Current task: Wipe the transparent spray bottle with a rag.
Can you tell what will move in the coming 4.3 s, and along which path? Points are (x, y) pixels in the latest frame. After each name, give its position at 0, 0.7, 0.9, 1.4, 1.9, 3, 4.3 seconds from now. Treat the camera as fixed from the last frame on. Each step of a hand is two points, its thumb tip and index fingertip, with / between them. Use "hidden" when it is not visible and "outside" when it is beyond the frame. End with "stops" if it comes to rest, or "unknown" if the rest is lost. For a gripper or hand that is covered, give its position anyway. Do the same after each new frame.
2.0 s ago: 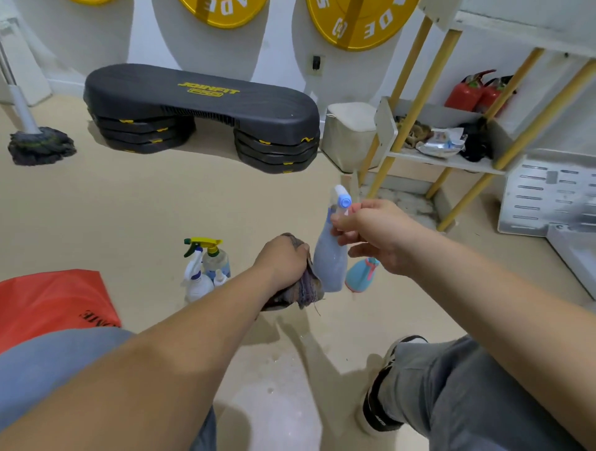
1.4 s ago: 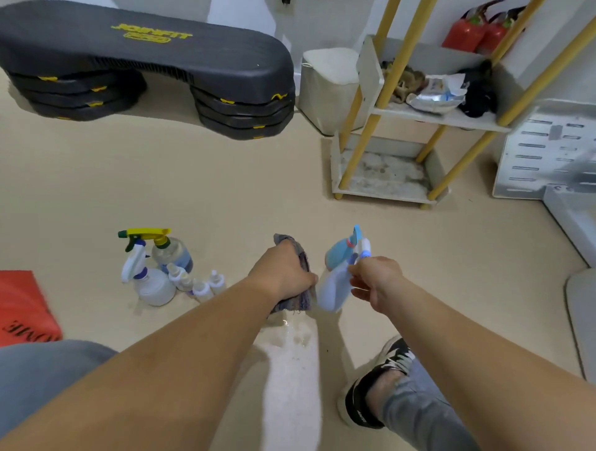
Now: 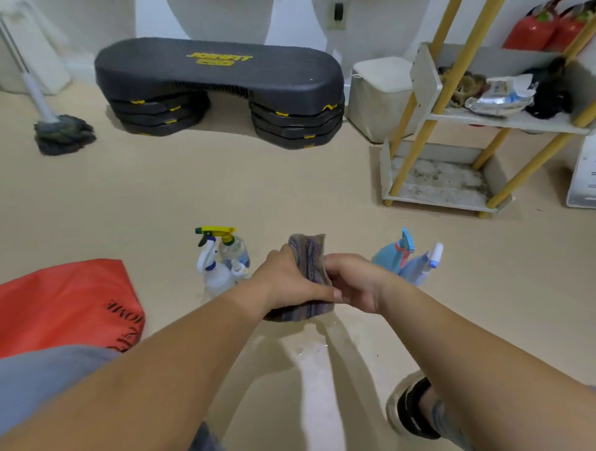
striped grey rag: (307, 274) (211, 298) (202, 294) (205, 271) (219, 225) (269, 240) (322, 191)
transparent spray bottle with yellow-green trigger: (232, 250) (232, 250) (232, 250) (235, 247) (278, 208) (350, 270) (363, 256)
left hand: (347, 296)/(314, 263) (204, 272)/(215, 271) (192, 268)/(207, 260) (193, 261)/(199, 254) (204, 197)/(215, 201) (312, 175)/(297, 204) (313, 149)/(297, 177)
right hand: (314, 272)/(306, 276) (237, 242)/(243, 248) (226, 239)/(238, 238) (223, 234)/(228, 238) (276, 190)/(278, 196) (314, 220)/(308, 226) (330, 208)/(331, 211)

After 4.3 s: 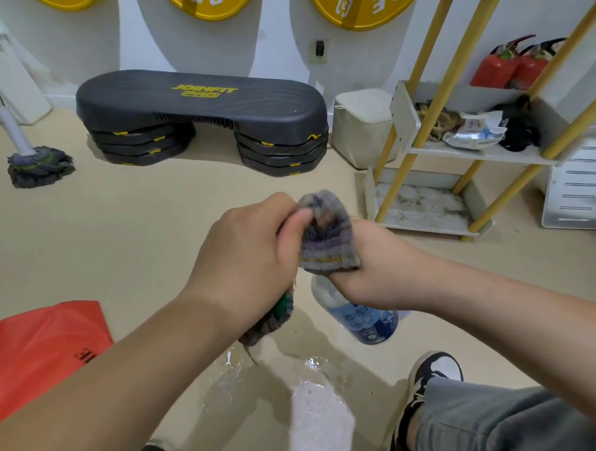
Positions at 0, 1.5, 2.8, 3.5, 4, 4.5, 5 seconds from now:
striped grey rag: (312, 249) (271, 304) (296, 202) (353, 263) (344, 282) (351, 278) (321, 298)
transparent spray bottle with yellow-green trigger: (356, 309) (358, 310) (336, 296) (345, 290) (330, 296) (343, 277) (345, 246)
left hand: (301, 207)/(285, 235) (305, 206)/(283, 239) (302, 207)/(304, 224) (366, 290)/(360, 239) (347, 242)/(349, 251) (350, 257)/(342, 241) (293, 253)/(314, 262)
right hand: (320, 263)/(322, 265) (313, 252)/(325, 258) (324, 192)/(319, 223) (353, 187)/(345, 213) (331, 187)/(338, 223) (349, 183)/(339, 210) (386, 163)/(369, 185)

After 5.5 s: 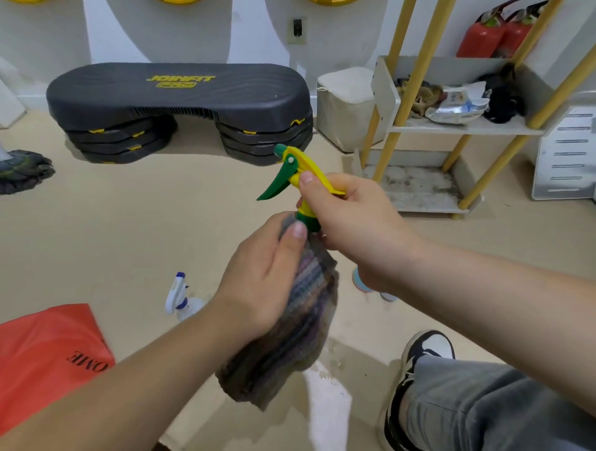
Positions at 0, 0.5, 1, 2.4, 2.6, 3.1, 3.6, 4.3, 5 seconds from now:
striped grey rag: (293, 316) (313, 292) (297, 311) (267, 302) (305, 223) (281, 300) (260, 295) (258, 247) (289, 187)
transparent spray bottle with yellow-green trigger: (303, 274) (304, 274) (315, 246) (308, 251) (311, 241) (290, 258) (302, 287) (299, 266) (310, 260)
left hand: (297, 220)/(309, 243) (284, 208)/(301, 238) (284, 251)/(308, 269) (277, 219)/(279, 247) (319, 218)/(321, 222) (316, 268)/(307, 229) (299, 279)/(318, 254) (252, 208)/(276, 216) (293, 197)/(321, 197)
right hand: (303, 171)/(304, 209) (311, 169)/(305, 203) (342, 147)/(327, 174) (324, 165)/(318, 193) (314, 175)/(316, 207) (292, 209)/(288, 213) (310, 180)/(312, 202) (313, 167)/(303, 184) (321, 155)/(317, 178)

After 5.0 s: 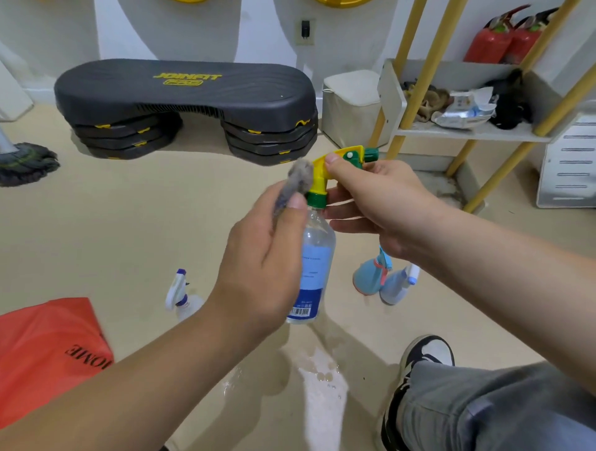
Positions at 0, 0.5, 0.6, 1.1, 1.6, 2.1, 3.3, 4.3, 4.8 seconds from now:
striped grey rag: (293, 186) (295, 218) (295, 234) (305, 219) (303, 291) (276, 223) (253, 214) (306, 210) (287, 299)
transparent spray bottle with yellow-green trigger: (312, 260) (302, 265) (299, 259) (306, 258) (301, 225) (302, 220) (301, 215) (318, 227) (302, 252)
left hand: (297, 195)/(326, 197) (311, 212)/(291, 191) (278, 202)/(287, 207) (308, 219)/(302, 199) (275, 216)/(306, 230) (265, 201)/(285, 218) (272, 219)/(270, 218) (306, 223)/(308, 211) (296, 210)/(301, 215)
right hand: (326, 155)/(322, 178) (303, 155)/(303, 178) (311, 150)/(310, 172) (313, 151)/(312, 173) (345, 146)/(340, 163) (323, 162)/(322, 181) (344, 181)/(335, 186) (317, 195)/(314, 208) (291, 183)/(298, 215)

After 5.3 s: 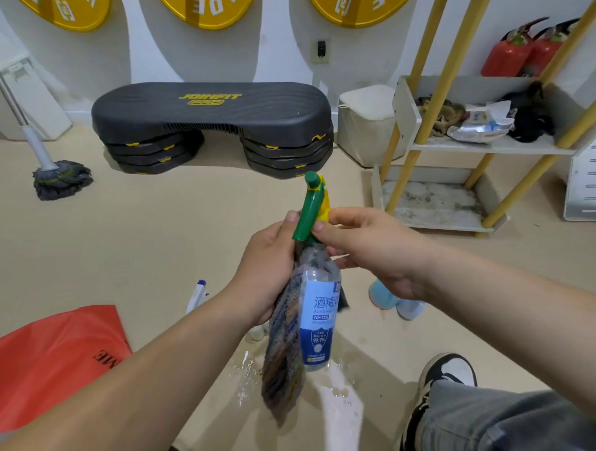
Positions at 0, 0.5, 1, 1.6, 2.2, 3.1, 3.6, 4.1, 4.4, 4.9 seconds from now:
striped grey rag: (285, 339) (307, 302) (322, 239) (295, 286) (281, 212) (300, 230) (273, 288) (288, 304) (307, 298) (354, 323)
transparent spray bottle with yellow-green trigger: (318, 299) (331, 281) (333, 261) (322, 231) (332, 247) (315, 241) (333, 258) (322, 295) (367, 311) (420, 345)
left hand: (299, 215)/(320, 227) (305, 216)/(330, 238) (319, 235)/(329, 240) (276, 238)/(310, 248) (279, 210)/(285, 230) (312, 228)/(302, 244) (268, 214)/(277, 243) (297, 230)/(321, 241) (309, 239)/(321, 259) (374, 290)/(369, 302)
right hand: (314, 226)/(306, 234) (312, 204)/(337, 214) (324, 190)/(347, 206) (353, 171)/(364, 187) (342, 188)/(362, 201) (311, 214)/(316, 235) (328, 222)/(351, 228) (322, 230)/(335, 233) (362, 262)/(390, 265) (440, 325)/(434, 317)

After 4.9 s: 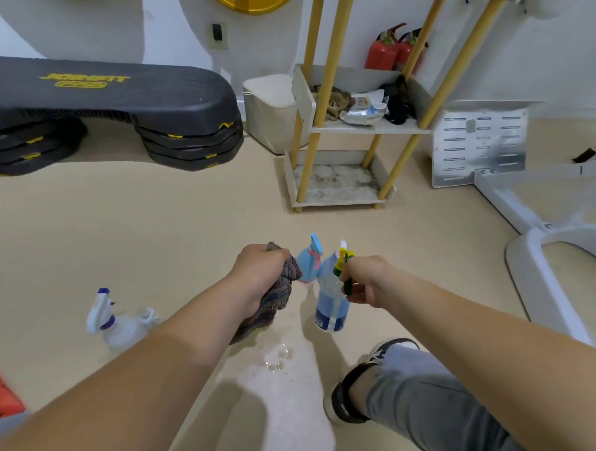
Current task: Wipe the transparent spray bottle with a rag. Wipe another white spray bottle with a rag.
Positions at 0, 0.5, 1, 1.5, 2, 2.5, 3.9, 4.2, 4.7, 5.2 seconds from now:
striped grey rag: (274, 293) (296, 289) (285, 293) (243, 311) (149, 345) (85, 387) (180, 322) (147, 311) (154, 244) (193, 204)
transparent spray bottle with yellow-green trigger: (332, 299) (357, 276) (342, 283) (342, 283) (342, 283) (342, 283) (342, 283) (342, 283) (342, 283) hidden
white spray bottle with dark blue nozzle: (119, 330) (119, 330) (119, 330) (119, 330) (119, 330) (116, 331) (228, 282) (234, 274) (234, 269) (234, 296)
left hand: (288, 259)/(286, 271) (305, 266)/(312, 271) (292, 277)/(302, 282) (248, 296)/(258, 270) (148, 304)/(162, 311) (87, 330)/(75, 346) (193, 227)/(164, 270) (189, 255)/(156, 246) (117, 179)/(129, 210) (179, 193)/(198, 202)
right hand: (348, 281)/(343, 275) (359, 273)/(358, 271) (342, 289)/(347, 301) (242, 270)/(251, 277) (136, 287)/(155, 295) (149, 303)/(155, 311) (197, 248)/(198, 243) (205, 227)/(215, 225) (213, 231)/(213, 227) (203, 238)/(191, 246)

